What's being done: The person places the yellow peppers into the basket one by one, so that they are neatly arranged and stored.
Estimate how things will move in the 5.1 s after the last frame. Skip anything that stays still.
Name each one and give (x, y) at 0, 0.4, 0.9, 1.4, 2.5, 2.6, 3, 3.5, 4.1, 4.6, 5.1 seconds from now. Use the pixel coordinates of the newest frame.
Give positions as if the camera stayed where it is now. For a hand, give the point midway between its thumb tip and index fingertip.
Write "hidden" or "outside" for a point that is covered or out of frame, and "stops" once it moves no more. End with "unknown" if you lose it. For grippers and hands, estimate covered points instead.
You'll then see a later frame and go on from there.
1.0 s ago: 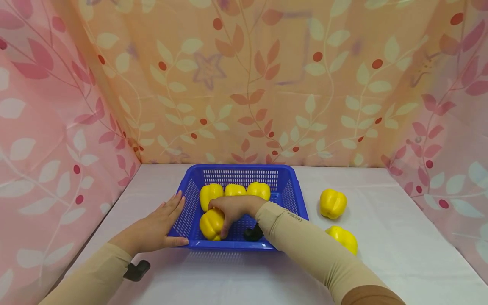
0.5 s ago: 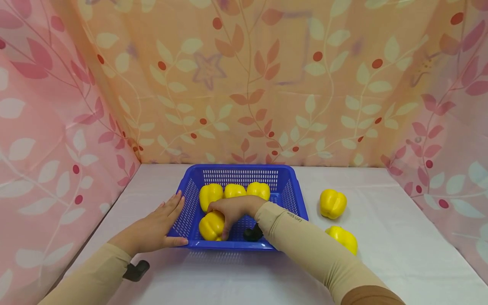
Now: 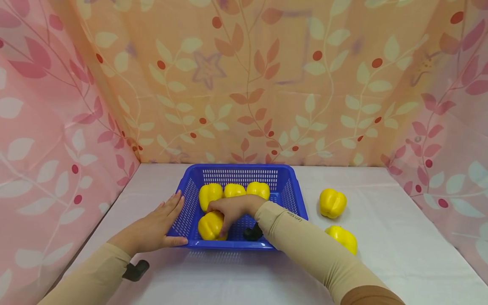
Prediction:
right hand: (211, 227) (211, 224) (209, 220) (210, 212) (256, 182) (263, 179) (295, 170) (319, 176) (334, 189) (338, 200) (337, 202)

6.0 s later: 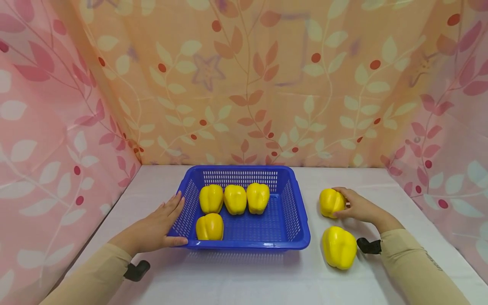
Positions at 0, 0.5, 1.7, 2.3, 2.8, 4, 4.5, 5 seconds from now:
yellow bell pepper: (332, 203) (332, 203) (336, 202) (338, 185) (330, 172) (269, 182) (251, 190) (240, 200)
right hand: (333, 202) (333, 203) (338, 201) (339, 185) (332, 174) (270, 182) (253, 191) (242, 200)

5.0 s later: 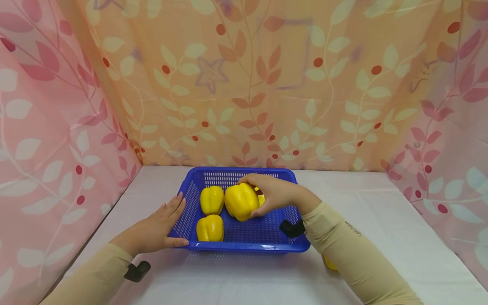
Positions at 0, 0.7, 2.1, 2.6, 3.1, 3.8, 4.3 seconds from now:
yellow bell pepper: (242, 202) (236, 211) (234, 215) (234, 216) (235, 218) (236, 221) (238, 226)
right hand: (243, 202) (236, 211) (234, 216) (234, 218) (234, 219) (236, 222) (236, 228)

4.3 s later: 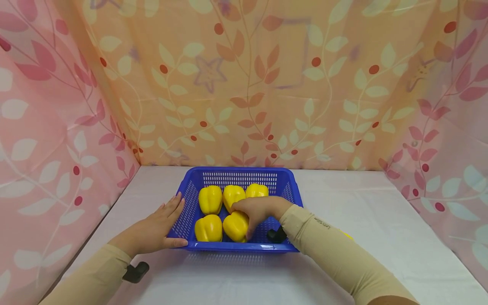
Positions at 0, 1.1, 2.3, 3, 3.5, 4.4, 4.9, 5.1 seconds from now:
yellow bell pepper: (348, 236) (348, 236) (348, 236) (348, 236) (348, 236) (348, 236) (338, 251) (338, 250)
right hand: (235, 227) (238, 227) (258, 204) (292, 200) (317, 211) (336, 233) (338, 239) (338, 241)

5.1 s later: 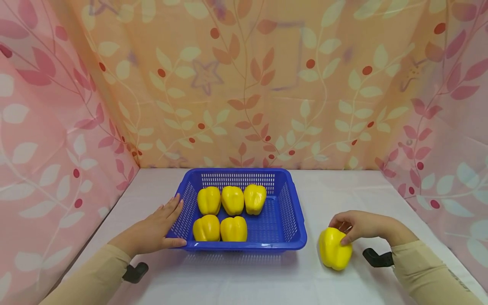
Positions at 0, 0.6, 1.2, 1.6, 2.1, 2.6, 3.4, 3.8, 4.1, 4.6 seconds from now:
yellow bell pepper: (335, 248) (331, 238) (328, 225) (326, 222) (327, 222) (327, 222) (326, 219) stops
right hand: (335, 239) (332, 229) (328, 216) (326, 214) (328, 213) (331, 218) stops

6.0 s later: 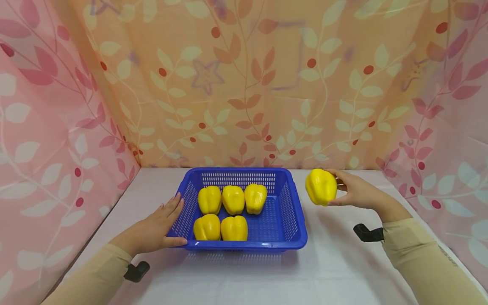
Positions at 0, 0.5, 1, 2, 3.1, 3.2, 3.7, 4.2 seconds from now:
yellow bell pepper: (321, 186) (300, 186) (279, 192) (258, 211) (257, 220) (257, 220) (259, 225) (259, 226)
right hand: (324, 188) (302, 187) (281, 192) (259, 212) (258, 221) stops

